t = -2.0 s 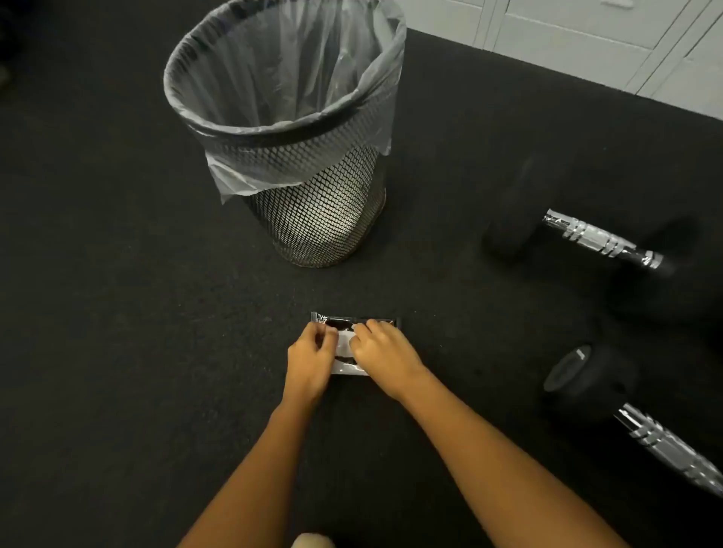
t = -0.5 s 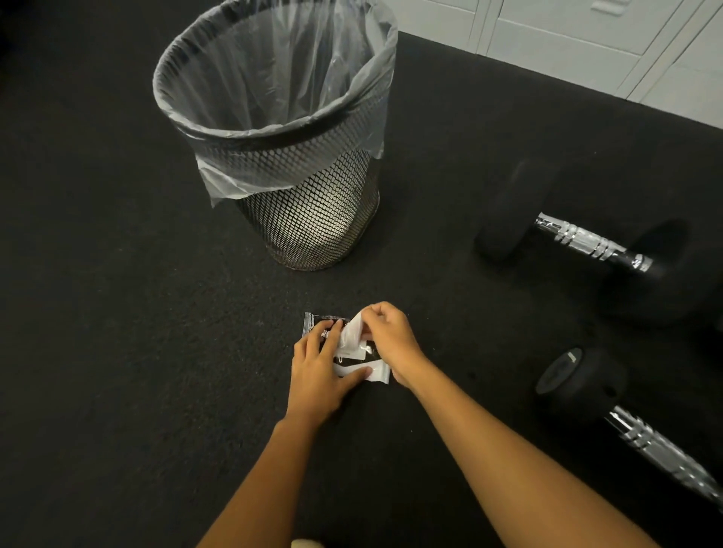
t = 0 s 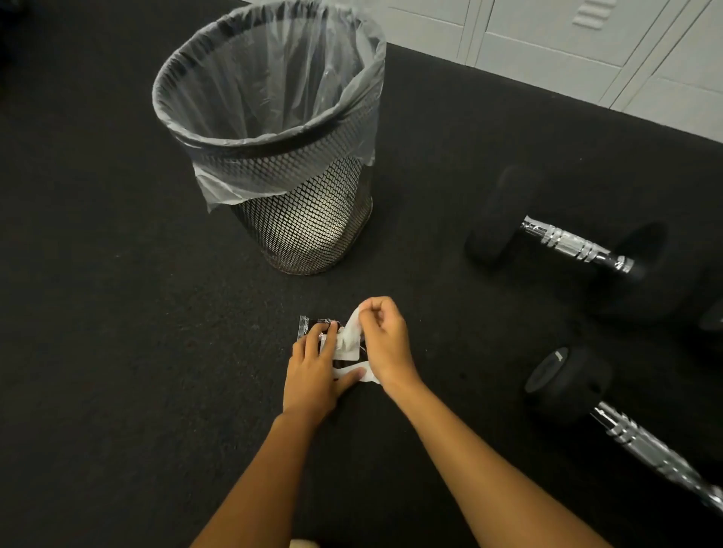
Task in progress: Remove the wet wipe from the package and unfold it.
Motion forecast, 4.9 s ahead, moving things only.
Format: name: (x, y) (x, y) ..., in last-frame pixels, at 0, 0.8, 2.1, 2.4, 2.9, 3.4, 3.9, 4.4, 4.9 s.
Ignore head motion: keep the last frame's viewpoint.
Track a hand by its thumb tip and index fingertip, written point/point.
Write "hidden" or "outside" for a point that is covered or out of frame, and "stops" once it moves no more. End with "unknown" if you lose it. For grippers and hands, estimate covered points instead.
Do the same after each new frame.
white wet wipe: (350, 332) (415, 292) (522, 296) (541, 303) (548, 307) (550, 307) (518, 281) (484, 257) (517, 278)
left hand: (361, 364)/(331, 315) (382, 328)/(367, 302) (503, 284)/(503, 279) (510, 295)/(512, 291) (519, 294)/(522, 290) (511, 277)/(512, 287) (489, 251)/(498, 257) (465, 237)/(474, 237) (509, 243)/(518, 254)
right hand: (363, 309)/(358, 306) (445, 260)/(430, 252) (570, 291)/(565, 291) (609, 284)/(601, 275) (607, 275)/(603, 268) (606, 286)/(634, 287) (514, 316)/(509, 304) (531, 323)/(510, 314) (548, 273)/(537, 258)

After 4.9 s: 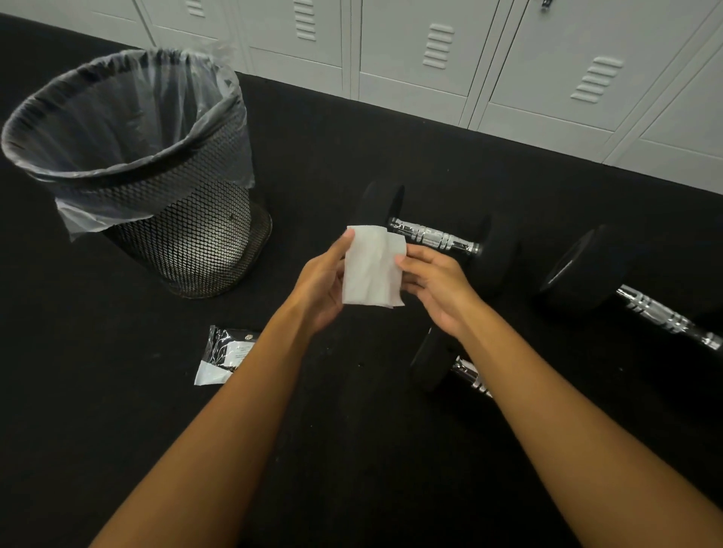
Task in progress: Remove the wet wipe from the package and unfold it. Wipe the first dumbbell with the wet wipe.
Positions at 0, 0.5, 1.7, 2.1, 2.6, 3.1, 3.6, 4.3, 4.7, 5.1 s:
white wet wipe: (373, 267) (401, 239) (404, 203) (408, 199) (403, 224) (405, 220) (405, 231) (405, 247) (402, 234) (399, 220)
left hand: (357, 238)/(370, 246) (397, 251)/(400, 228) (401, 205)/(405, 202) (391, 177)/(389, 172) (404, 187)/(408, 174) (394, 184)/(401, 179) stops
right hand: (395, 259)/(390, 249) (425, 239)/(415, 228) (420, 191)/(421, 183) (418, 201)/(431, 190) (408, 218)/(410, 206) (396, 244)/(401, 214) (401, 237)/(398, 221) (394, 216)/(396, 229) (399, 210)/(401, 223) (399, 240)/(399, 224)

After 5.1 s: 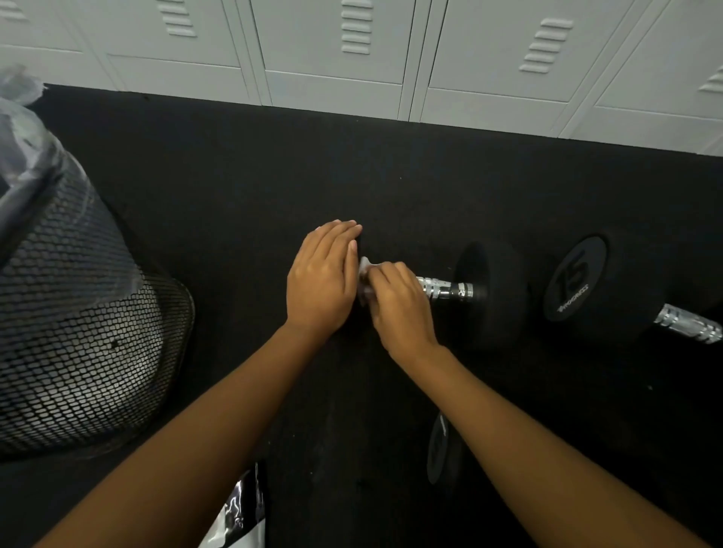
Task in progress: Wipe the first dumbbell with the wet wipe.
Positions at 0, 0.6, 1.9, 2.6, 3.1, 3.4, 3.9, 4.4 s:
white wet wipe: (365, 272) (366, 270) (382, 279) (379, 274) (372, 279) (375, 276) (373, 274) (383, 280)
right hand: (371, 299)/(365, 278) (373, 301)/(360, 280) (378, 268)/(377, 268) (379, 276)/(373, 275) (390, 302)/(368, 270) (397, 312)/(369, 286) (385, 319)/(366, 289) (403, 302)/(386, 282)

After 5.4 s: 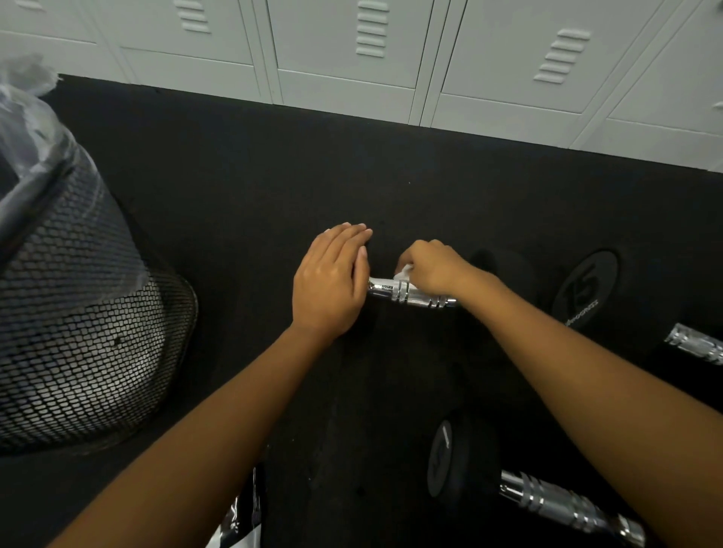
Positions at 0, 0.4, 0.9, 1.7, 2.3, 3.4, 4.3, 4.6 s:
white wet wipe: (404, 273) (403, 275) (382, 274) (417, 285) (421, 263) (437, 292) (449, 300) (465, 299)
left hand: (360, 246)/(364, 229) (361, 245)/(365, 228) (361, 243)/(366, 227) (364, 242)/(366, 227) (389, 238)/(403, 217) (443, 276)/(443, 271) (446, 302)/(454, 279) (466, 282)/(457, 285)
right hand: (411, 272)/(394, 272) (405, 280)/(392, 272) (389, 310)/(375, 279) (437, 345)/(417, 301) (432, 276)/(427, 249) (499, 256)/(493, 245) stops

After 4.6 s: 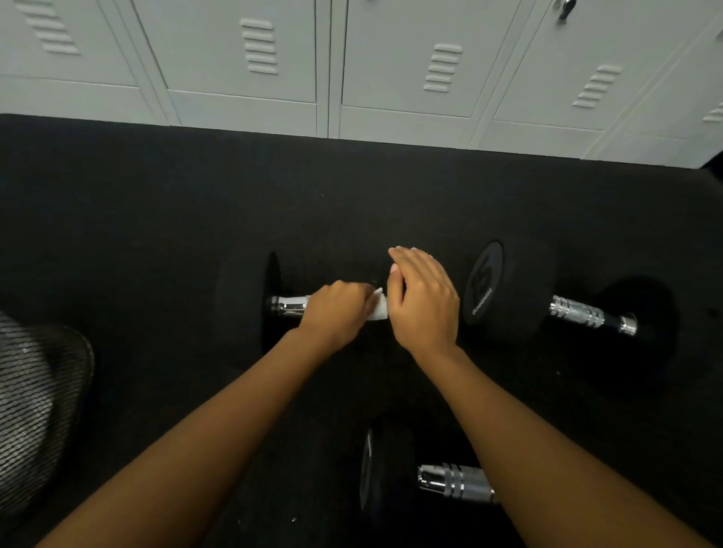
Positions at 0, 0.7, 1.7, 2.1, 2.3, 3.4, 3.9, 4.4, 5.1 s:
white wet wipe: (378, 305) (378, 300) (376, 306) (374, 311) (382, 298) (375, 314) (381, 315) (383, 310) (372, 321)
left hand: (375, 289)/(371, 292) (374, 304)/(382, 298) (379, 286)/(371, 307) (381, 285)/(375, 307) (381, 299)/(385, 296) (365, 326)/(366, 313) (370, 321)/(373, 310) (374, 327)/(377, 308) (382, 287)/(374, 301)

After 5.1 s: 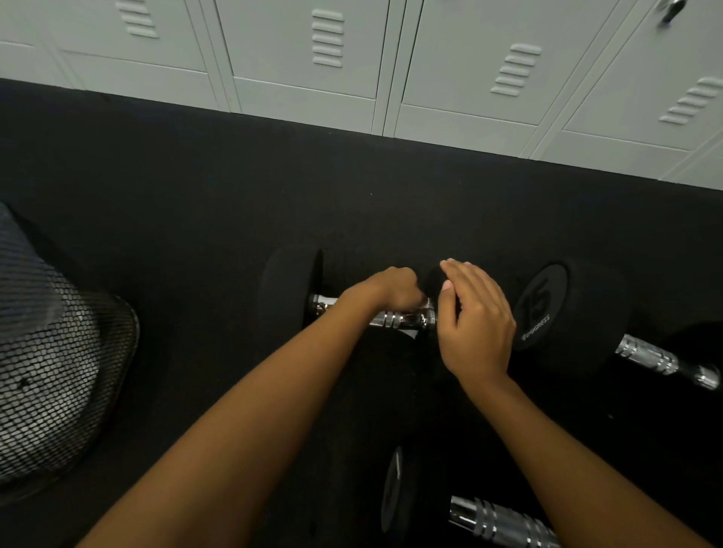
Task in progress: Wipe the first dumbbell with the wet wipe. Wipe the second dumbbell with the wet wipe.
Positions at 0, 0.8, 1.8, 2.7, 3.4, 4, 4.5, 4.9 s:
white wet wipe: (411, 331) hidden (408, 282) (590, 257) (621, 334) (608, 321) (594, 338) (584, 351)
left hand: (425, 297)/(415, 310) (422, 323)/(425, 315) (411, 281)/(414, 264) (584, 264)/(587, 227) (620, 275)/(618, 263) (620, 290)/(613, 274) (610, 289)/(609, 275) (624, 289)/(611, 275)
right hand: (450, 281)/(445, 260) (451, 279)/(447, 259) (447, 282)/(447, 261) (611, 248)/(590, 246) (644, 327)/(657, 313) (588, 368)/(593, 331) (590, 352)/(589, 329) (581, 326)/(579, 323)

